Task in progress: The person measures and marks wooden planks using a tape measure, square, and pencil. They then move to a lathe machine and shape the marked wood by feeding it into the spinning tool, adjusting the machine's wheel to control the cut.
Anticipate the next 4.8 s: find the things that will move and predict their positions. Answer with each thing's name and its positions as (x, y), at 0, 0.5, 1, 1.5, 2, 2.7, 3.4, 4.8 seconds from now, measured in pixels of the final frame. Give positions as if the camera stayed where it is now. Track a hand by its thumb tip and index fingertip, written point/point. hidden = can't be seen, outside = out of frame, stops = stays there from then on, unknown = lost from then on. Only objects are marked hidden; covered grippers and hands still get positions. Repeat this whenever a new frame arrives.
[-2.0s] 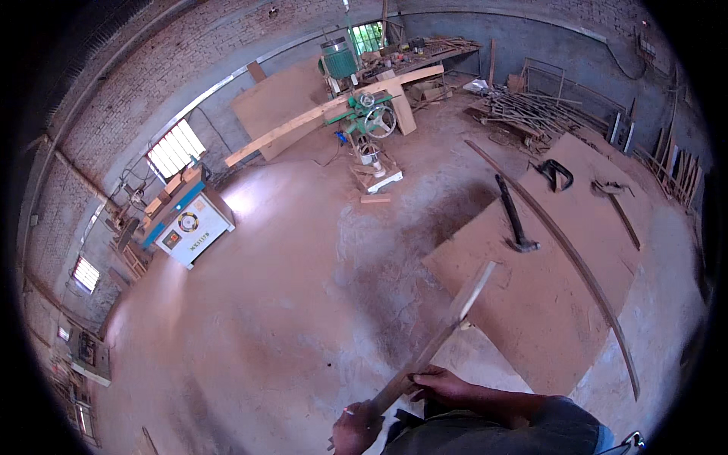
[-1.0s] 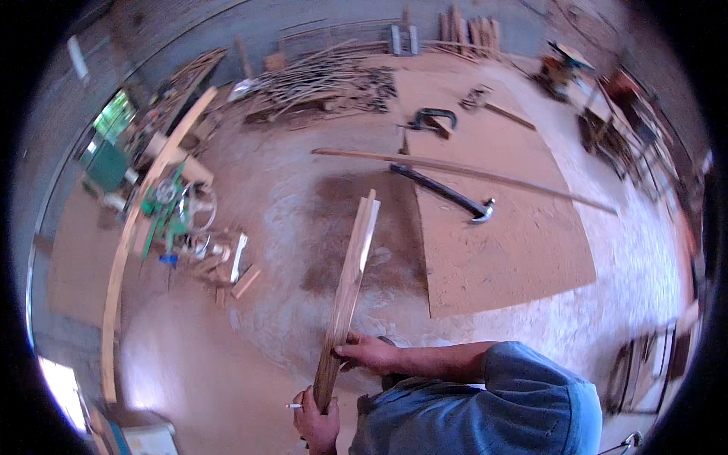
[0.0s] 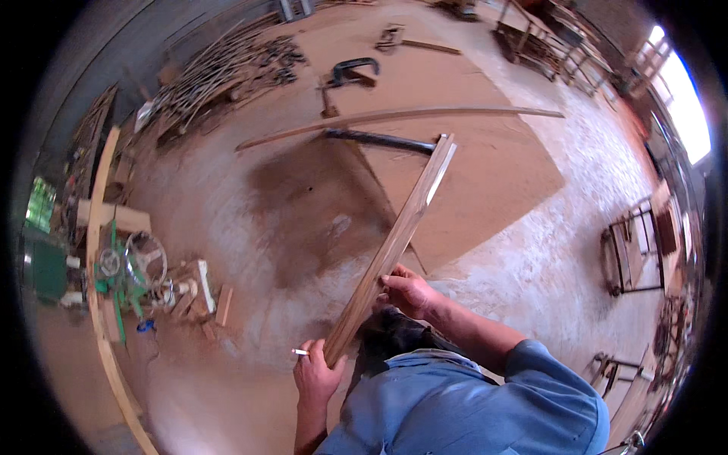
bundle of wooden strips: (392, 248) (299, 265) (177, 334) (133, 368) (122, 354) (119, 344) (117, 340) (123, 337)
left hand: (342, 360)/(321, 341) (307, 373)/(285, 368) (235, 415)/(220, 415) (188, 439)/(174, 441) (153, 418)/(143, 417) (145, 405)/(137, 405) (139, 405)/(130, 404) (137, 403)/(138, 399)
right hand: (383, 277)/(375, 271) (303, 296)/(295, 293) (181, 360)/(184, 359) (134, 382)/(141, 383) (121, 362)/(127, 365) (117, 351)/(122, 355) (119, 355)/(124, 359) (25, 194)/(30, 185)

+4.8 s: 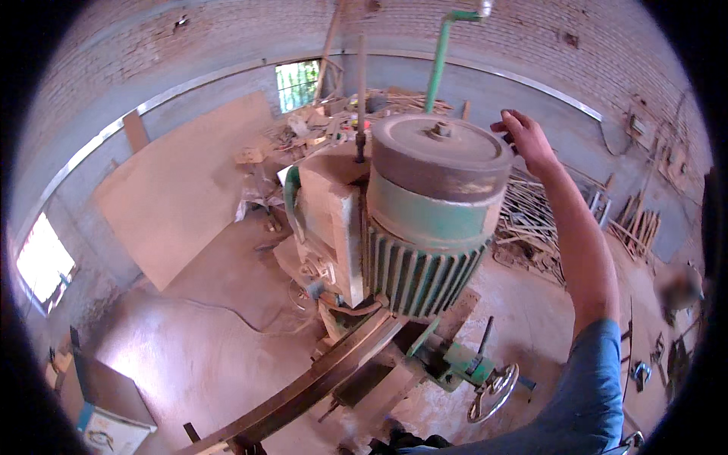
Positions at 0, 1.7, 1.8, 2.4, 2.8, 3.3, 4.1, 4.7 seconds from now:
bundle of wooden strips: (321, 381) (320, 381) (322, 383) (328, 378) (343, 378) (331, 377) (352, 363) (354, 361)
left hand: (241, 442)/(243, 434) (234, 447)/(236, 436) (236, 443)/(240, 435) (306, 424)/(302, 416) (357, 365)/(358, 346) (344, 355)/(351, 346) (350, 365)/(358, 357) (353, 368)/(358, 359)
right hand: (506, 112)/(499, 117) (437, 407)/(436, 396) (375, 389)/(376, 369) (363, 365)/(362, 357) (357, 348)/(360, 345) (404, 439)/(397, 444) (386, 355)/(385, 357) (386, 351)/(384, 353)

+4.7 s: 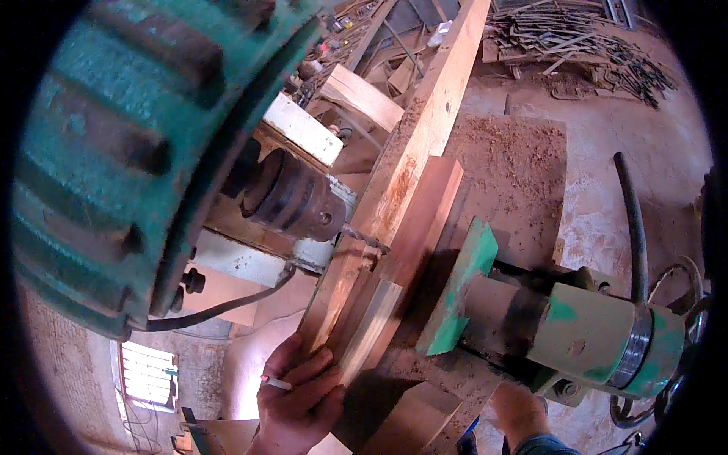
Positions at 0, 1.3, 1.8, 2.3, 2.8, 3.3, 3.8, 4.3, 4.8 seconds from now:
bundle of wooden strips: (332, 381) (343, 378) (318, 397) (340, 391) (329, 401) (316, 419) (315, 415) (357, 357) (383, 295)
left hand: (336, 394)/(336, 378) (335, 390)/(337, 375) (350, 371)/(350, 358) (367, 363)/(366, 346) outside/(302, 442) outside outside outside/(290, 454) (323, 430)/(300, 431)
right hand: (476, 283)/(475, 286) (492, 301)/(487, 306) outside (386, 359)/(376, 327) (385, 337)/(386, 320) (403, 334)/(389, 315) (378, 367)/(367, 337) outside outside

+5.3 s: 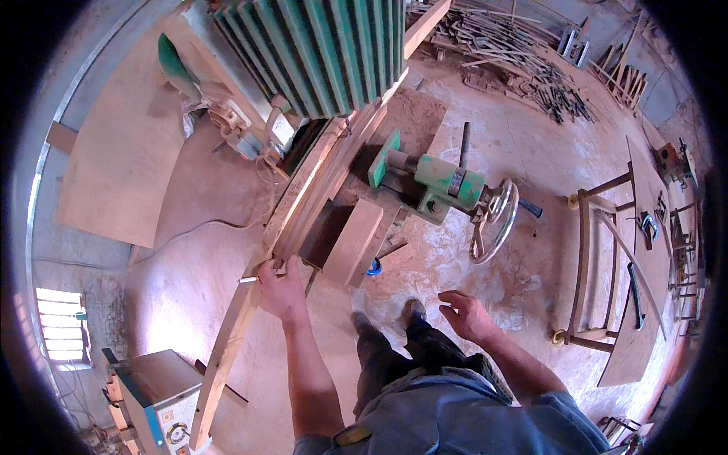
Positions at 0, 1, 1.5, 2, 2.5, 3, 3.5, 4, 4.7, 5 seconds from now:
short wooden block: (354, 240) (354, 240) (356, 239) (339, 210) (360, 161) (364, 158) stops
black clamp lever: (464, 144) (464, 144) (464, 144) (464, 144) (464, 144) (464, 144) (464, 144) (464, 144) (469, 143) (446, 211)
left hand: (292, 260)/(274, 264) (293, 256)/(274, 260) (349, 281)/(323, 259) (338, 243)/(314, 230) (364, 192)/(341, 179) (362, 190)/(351, 175) (361, 210)/(347, 192) (281, 245)/(253, 228) (294, 254)/(264, 228) (293, 255)/(264, 230)
right hand: (441, 309)/(441, 299) (448, 312)/(447, 301) (441, 313)/(440, 304) (450, 314)/(449, 305) (467, 315)/(467, 307) (478, 311)/(478, 304) (528, 290)/(520, 289) (530, 140)/(521, 138) (466, 98)/(461, 113) (394, 249)/(412, 249)

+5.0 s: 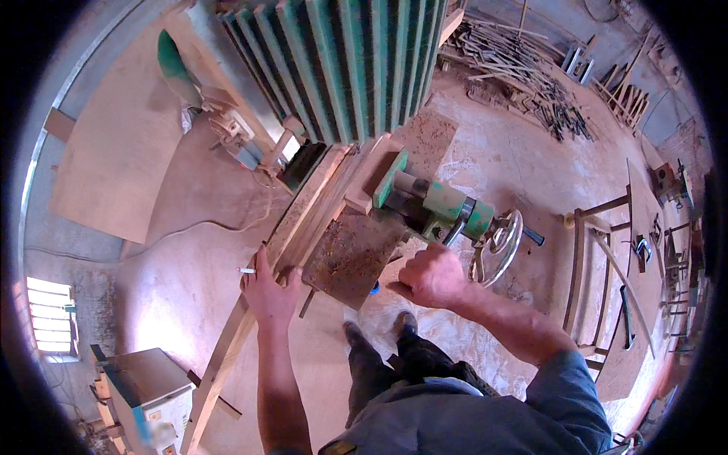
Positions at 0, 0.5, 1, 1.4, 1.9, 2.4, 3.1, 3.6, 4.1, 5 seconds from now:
black clamp lever: (449, 239) (453, 230) (470, 172) (470, 172) (470, 172) (470, 172) (449, 245) (459, 204) (471, 174) (475, 177)
right hand: (396, 277)/(414, 277) (412, 243)/(430, 243) (516, 176)/(504, 190) (515, 217)/(510, 211) (514, 206)/(506, 209) (512, 185)/(504, 187) (388, 283)/(411, 285) (439, 173)/(455, 196) (503, 179)/(489, 196) (486, 130)/(475, 145)

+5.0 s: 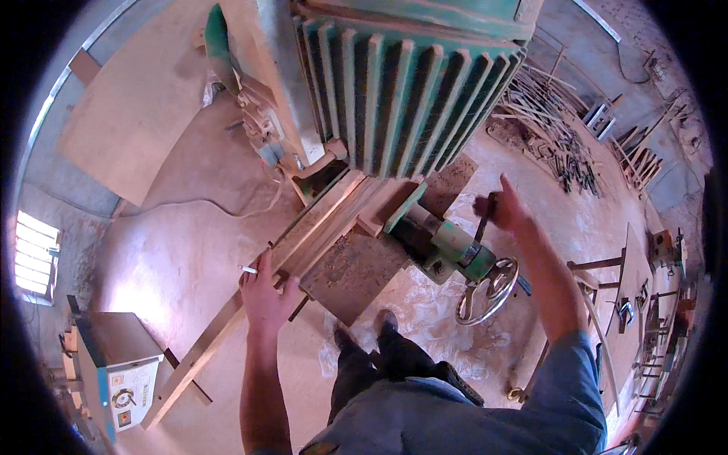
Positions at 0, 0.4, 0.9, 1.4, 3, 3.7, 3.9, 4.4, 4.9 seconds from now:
black clamp lever: (483, 220) (449, 282) (450, 284) (492, 216) (489, 219) (457, 266) (456, 268) (496, 224) (484, 217)
right hand: (504, 178)/(490, 190) (386, 321)/(401, 315) (387, 322)/(410, 319) (505, 194)/(508, 204) (505, 182)/(494, 195) (400, 294)/(427, 301) (399, 300)/(426, 304) (501, 174)/(499, 194) (486, 300)/(497, 270)

